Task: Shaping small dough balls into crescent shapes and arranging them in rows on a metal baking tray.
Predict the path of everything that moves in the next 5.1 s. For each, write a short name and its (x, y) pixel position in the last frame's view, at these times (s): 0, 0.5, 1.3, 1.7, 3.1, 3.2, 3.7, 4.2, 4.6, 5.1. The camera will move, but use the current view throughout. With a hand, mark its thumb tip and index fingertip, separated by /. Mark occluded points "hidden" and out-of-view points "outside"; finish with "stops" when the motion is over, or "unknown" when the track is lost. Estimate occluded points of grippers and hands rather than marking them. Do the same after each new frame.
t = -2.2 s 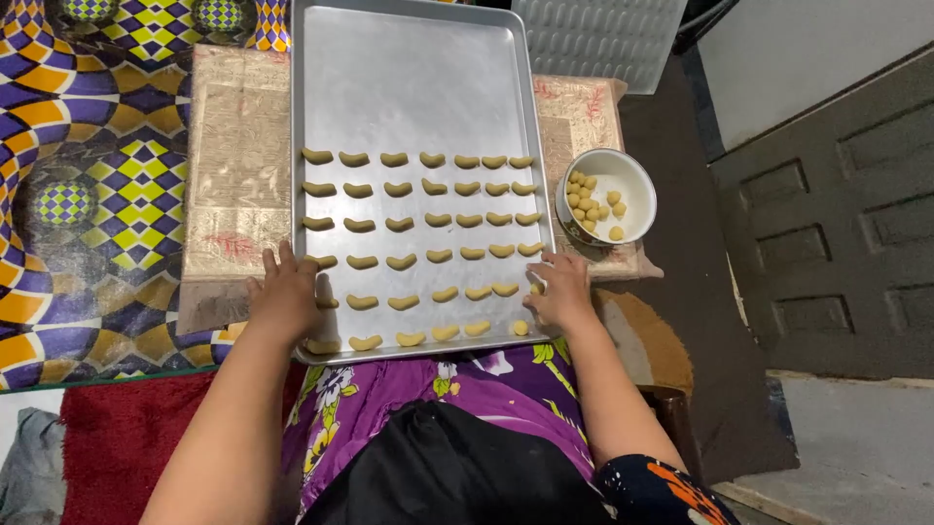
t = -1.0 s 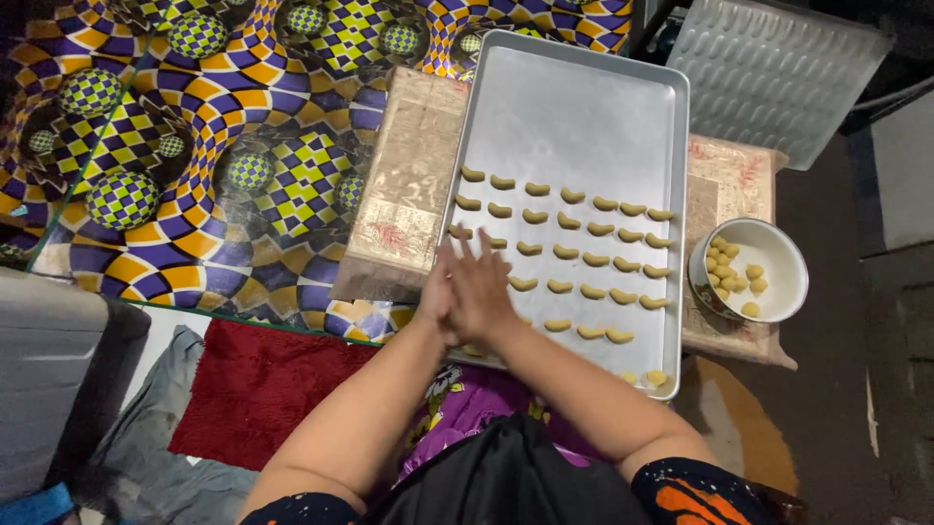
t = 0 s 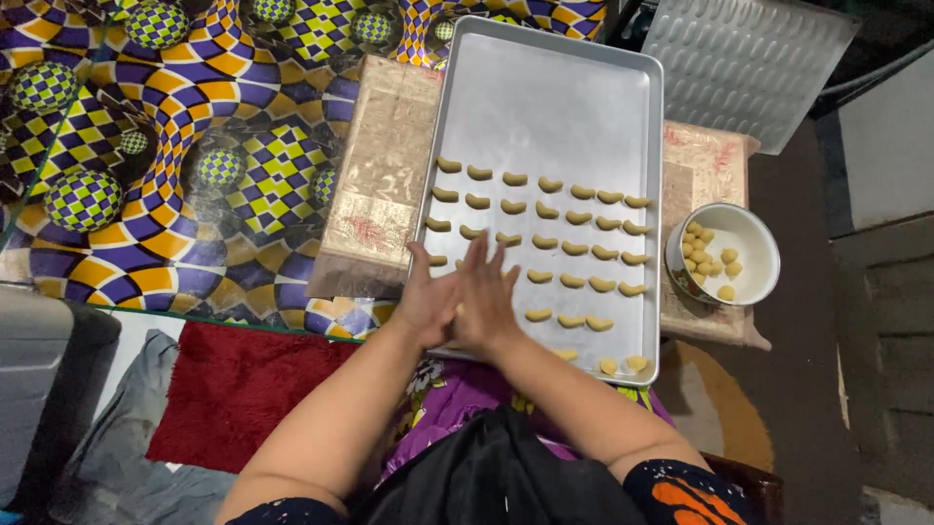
small yellow dough piece: (460, 309) (469, 312) (466, 314) (469, 321) (474, 323) (460, 332) (461, 329) (464, 328) (465, 324) (470, 317)
left hand: (407, 241)/(489, 251) (444, 255)/(500, 260) (409, 249)/(502, 264) (424, 258)/(507, 278) (444, 264)/(511, 279) (442, 259)/(490, 262) (451, 302)/(471, 270) (418, 257)/(489, 261) (423, 318)/(467, 264) (421, 252)/(497, 260)
right hand: (450, 307)/(471, 242) (450, 302)/(487, 228) (443, 323)/(484, 244) (442, 327)/(476, 252) (446, 309)/(486, 239) (429, 351)/(462, 266) (434, 332)/(468, 261) (432, 360)/(455, 279) (460, 317)/(480, 255) (440, 341)/(477, 266)

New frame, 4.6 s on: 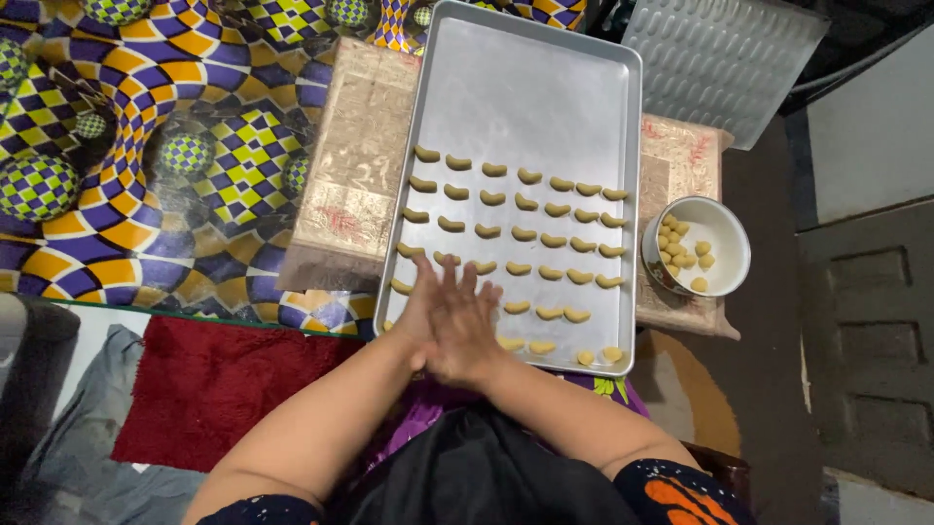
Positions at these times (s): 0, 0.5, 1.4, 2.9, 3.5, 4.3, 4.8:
small yellow dough piece: (445, 324) (450, 316) (462, 315) (455, 312) (449, 303) (458, 327) (464, 332)
left hand: (402, 318)/(446, 263) (400, 252)/(476, 259) (400, 263)/(463, 257) (398, 254)/(487, 262) (391, 251)/(457, 250) (455, 266)/(471, 279) (459, 275)/(475, 284)
right hand: (440, 316)/(459, 254) (420, 341)/(457, 265) (440, 306)/(471, 245) (426, 300)/(472, 226) (444, 312)/(448, 297) (448, 329)/(446, 321) (452, 333)/(456, 325)

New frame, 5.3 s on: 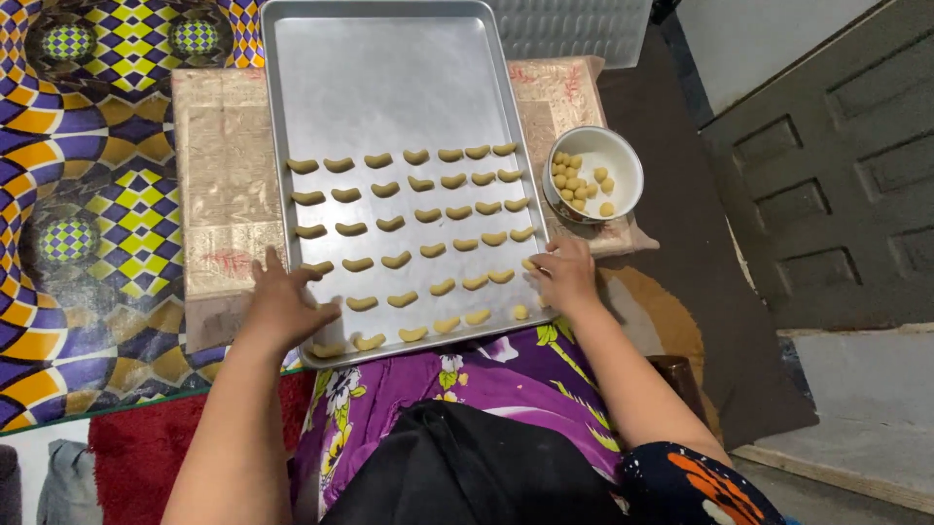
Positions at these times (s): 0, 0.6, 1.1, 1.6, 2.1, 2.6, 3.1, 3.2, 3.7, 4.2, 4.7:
left hand: (343, 310)/(321, 277) (317, 313)/(318, 295) (336, 307)/(332, 289) (366, 317)/(364, 288) (361, 311)/(361, 291) (338, 309)/(327, 283) (328, 305)/(321, 291) (329, 305)/(319, 289) (320, 308)/(317, 292) (327, 306)/(316, 287) (318, 300)/(320, 291)
right hand: (530, 273)/(530, 263) (527, 279)/(527, 266) (510, 287)/(510, 258) (439, 308)/(433, 281) (407, 307)/(404, 291) (447, 299)/(446, 287) (455, 303)/(459, 273) (465, 298)/(469, 271) (469, 299)/(473, 283) (507, 294)/(509, 271) (501, 293)/(500, 271)

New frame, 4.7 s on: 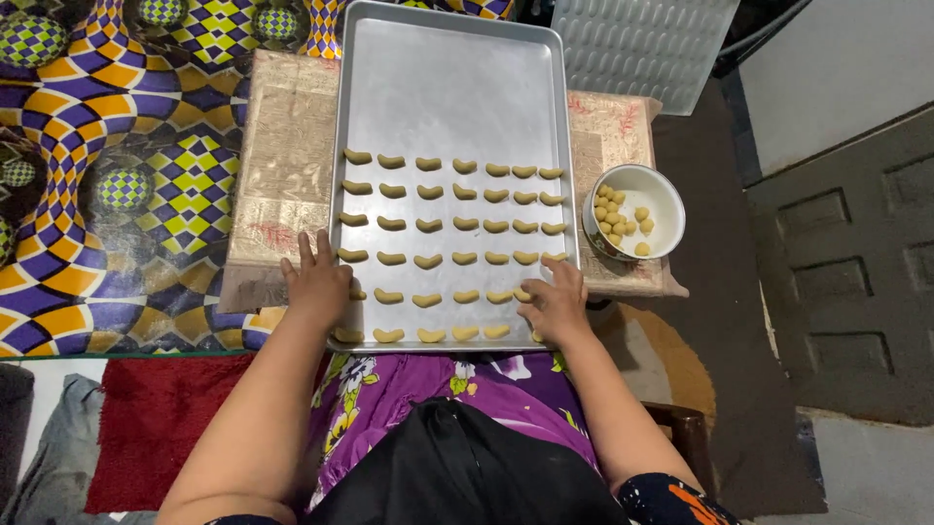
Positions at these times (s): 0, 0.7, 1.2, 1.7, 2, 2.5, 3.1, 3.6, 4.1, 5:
small yellow dough piece: (537, 335) (537, 335) (537, 335) (537, 335) (537, 335) (537, 335) (537, 335) (537, 335) (537, 335) (513, 292)
left hand: (344, 282)/(347, 275) (350, 282)/(351, 271) (353, 295)/(357, 263) (352, 304)/(353, 260) (348, 310)/(353, 261) (349, 312)/(353, 269) (339, 301)/(347, 281) (372, 262)/(360, 241) (369, 274)/(364, 250) (449, 269)/(446, 259)
right hand: (519, 309)/(522, 287) (500, 315)/(502, 288) (520, 308)/(521, 291) (545, 306)/(552, 287) (550, 306)/(554, 292) (546, 309)/(546, 288) (542, 310)/(547, 284) (545, 284)/(552, 266) (566, 307)/(570, 295) (508, 306)/(512, 288)

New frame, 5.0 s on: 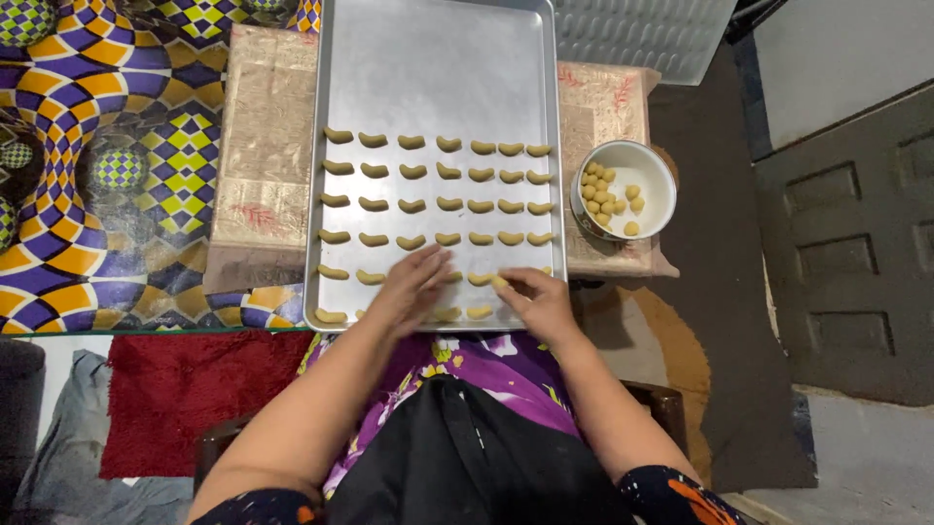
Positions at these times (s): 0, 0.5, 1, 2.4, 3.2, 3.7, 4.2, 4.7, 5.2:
small yellow dough piece: (499, 283) (470, 312) (468, 320) (500, 308) (507, 322) (495, 328) (478, 320) (482, 316) (475, 331)
left hand: (436, 260)/(435, 250) (442, 253)/(506, 275) (430, 251)/(489, 266) (468, 244)/(521, 266) (472, 246)/(549, 274) (447, 261)/(521, 272) (437, 252)/(497, 265) (439, 259)/(512, 274) (460, 266)/(488, 254)
right hand: (496, 297)/(500, 279) (454, 344)/(461, 244) (446, 344)/(481, 263) (469, 334)/(508, 258) (491, 303)/(530, 243) (463, 325)/(504, 249) (455, 343)/(486, 263) (456, 311)/(502, 241) (444, 351)/(478, 262)

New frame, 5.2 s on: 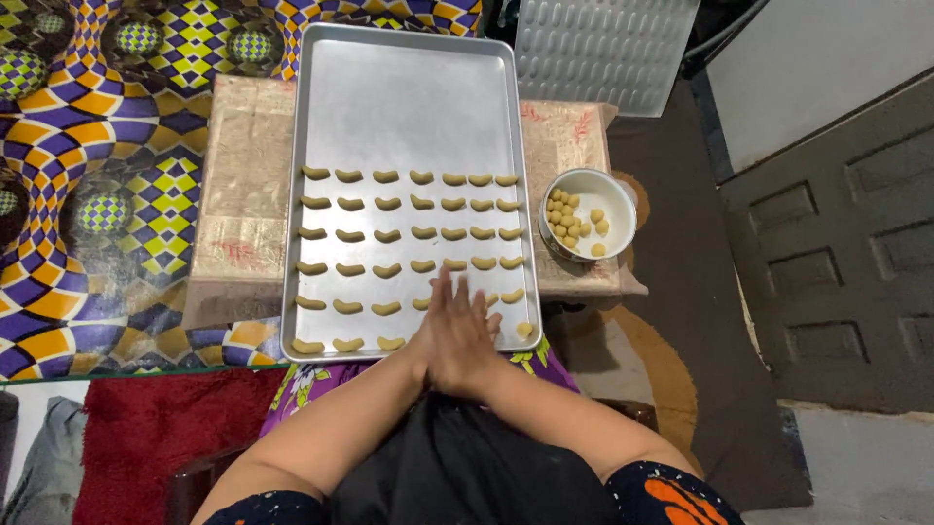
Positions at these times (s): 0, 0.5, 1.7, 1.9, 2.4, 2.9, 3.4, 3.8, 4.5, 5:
left hand: (433, 278)/(462, 266) (409, 258)/(469, 281) (408, 267)/(488, 278) (431, 259)/(497, 279) (412, 334)/(452, 288) (411, 266)/(482, 286) (434, 278)/(486, 286) (420, 276)/(490, 293) (405, 275)/(476, 285) (418, 283)/(473, 293)
right hand: (420, 363)/(451, 275) (429, 359)/(456, 281) (441, 328)/(468, 268) (425, 360)/(456, 277) (428, 337)/(457, 275) (443, 337)/(457, 280) (460, 325)/(479, 263) (452, 322)/(473, 258) (448, 323)/(464, 264) (444, 317)/(471, 255)

